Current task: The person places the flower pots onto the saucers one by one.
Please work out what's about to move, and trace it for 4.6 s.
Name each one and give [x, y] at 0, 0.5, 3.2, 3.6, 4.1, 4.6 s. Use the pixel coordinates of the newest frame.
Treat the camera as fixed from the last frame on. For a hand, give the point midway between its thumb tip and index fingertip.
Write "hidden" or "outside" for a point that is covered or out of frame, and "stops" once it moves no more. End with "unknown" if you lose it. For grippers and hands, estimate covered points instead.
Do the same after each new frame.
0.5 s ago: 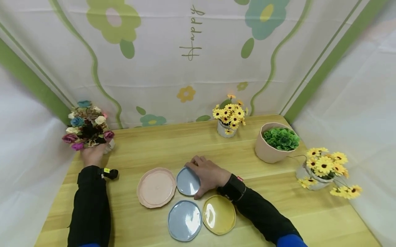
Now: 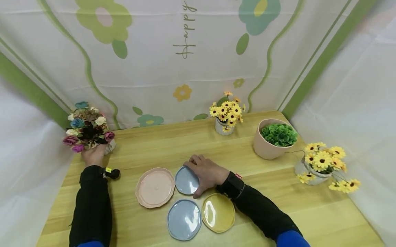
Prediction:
pot of multicolored roses: [92, 132] [96, 132] [157, 160] [156, 160] [152, 157] [165, 160]

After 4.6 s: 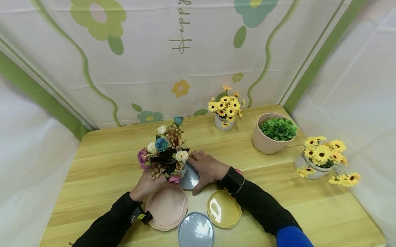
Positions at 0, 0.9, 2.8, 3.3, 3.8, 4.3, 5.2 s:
pot of multicolored roses: [163, 155] [186, 160] [182, 154] [178, 143] [173, 130] [170, 124] [167, 117]
blue saucer: [188, 176] hidden hidden [183, 162] [179, 150] [175, 143] [173, 135]
pink saucer: [166, 207] [166, 207] [166, 207] [166, 207] [161, 196] [158, 188] [156, 178]

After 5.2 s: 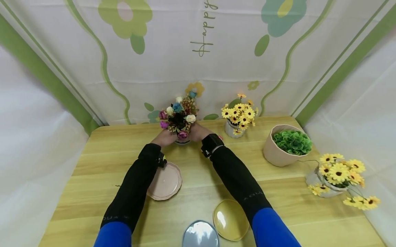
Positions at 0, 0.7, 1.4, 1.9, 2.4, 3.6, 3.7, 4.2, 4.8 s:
pink saucer: [163, 181] [163, 181] [163, 181] [163, 181] [163, 181] [169, 180] [170, 180] [177, 179] [186, 178]
pink pot with green plant: [286, 145] [286, 145] [286, 145] [286, 145] [289, 145] [287, 142] [286, 142] [281, 144] [266, 148]
left hand: [179, 131] [179, 131] [156, 155] [150, 180] [156, 185] [162, 182] [164, 182] [171, 181] [180, 180]
right hand: [179, 130] [188, 134] [218, 151] [264, 167] [271, 150] [272, 144] [272, 145] [266, 149] [252, 157]

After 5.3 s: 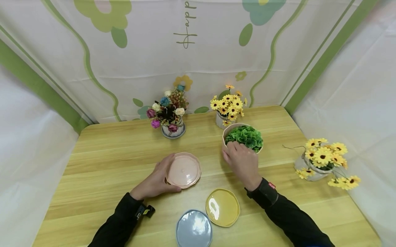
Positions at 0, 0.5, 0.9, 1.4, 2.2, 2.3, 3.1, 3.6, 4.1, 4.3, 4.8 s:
pink saucer: [183, 170] [189, 168] [193, 166] [193, 166] [192, 168] [191, 169] [192, 173] [192, 176] stops
pink pot with green plant: [242, 141] [232, 142] [227, 142] [225, 140] [205, 140] [200, 143] [193, 150] stops
left hand: [177, 172] [184, 170] [187, 167] [187, 167] [187, 166] [188, 166] [189, 166] [184, 159] [184, 157] stops
right hand: [228, 151] [218, 154] [212, 155] [211, 153] [192, 160] [188, 163] [182, 173] [184, 169] [204, 156] [201, 156] [201, 155]

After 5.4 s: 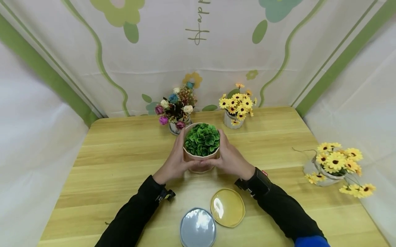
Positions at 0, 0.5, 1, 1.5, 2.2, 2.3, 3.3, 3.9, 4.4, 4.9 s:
pot of multicolored roses: [177, 110] [177, 110] [177, 110] [174, 107] [168, 104] stops
blue saucer: [178, 130] [178, 130] [178, 130] [173, 126] [168, 124] stops
pink saucer: [200, 165] [201, 157] [202, 151] [200, 144] [197, 134] stops
pink pot with green plant: [202, 143] [203, 135] [203, 130] [200, 124] [196, 116] stops
left hand: [192, 144] [193, 135] [193, 128] [191, 122] [188, 113] [187, 113] [177, 145] [179, 195] [193, 223] [195, 226]
right hand: [208, 145] [208, 136] [208, 129] [207, 122] [203, 113] [203, 113] [224, 133] [244, 127] [238, 113] [234, 110]

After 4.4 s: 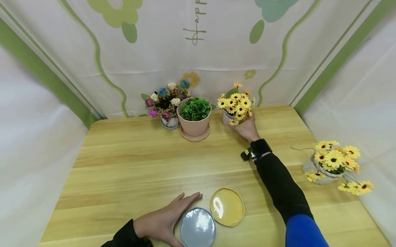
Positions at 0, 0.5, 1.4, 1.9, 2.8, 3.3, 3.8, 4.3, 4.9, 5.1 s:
blue saucer: [198, 228] [198, 228] [183, 182] [183, 160] [184, 152] [187, 153] [189, 155] [190, 155] [192, 160] [191, 160]
small white pot of yellow daisies: [235, 108] [235, 108] [235, 108] [235, 109] [235, 123] [232, 130] [222, 137] [215, 133] [197, 143] [195, 144]
left hand: [193, 223] [194, 226] [180, 181] [180, 160] [179, 153] [184, 153] [186, 155] [187, 156] [193, 157] [193, 157]
right hand: [236, 112] [232, 110] [232, 112] [231, 113] [228, 129] [226, 140] [217, 148] [209, 148] [193, 154] [192, 156]

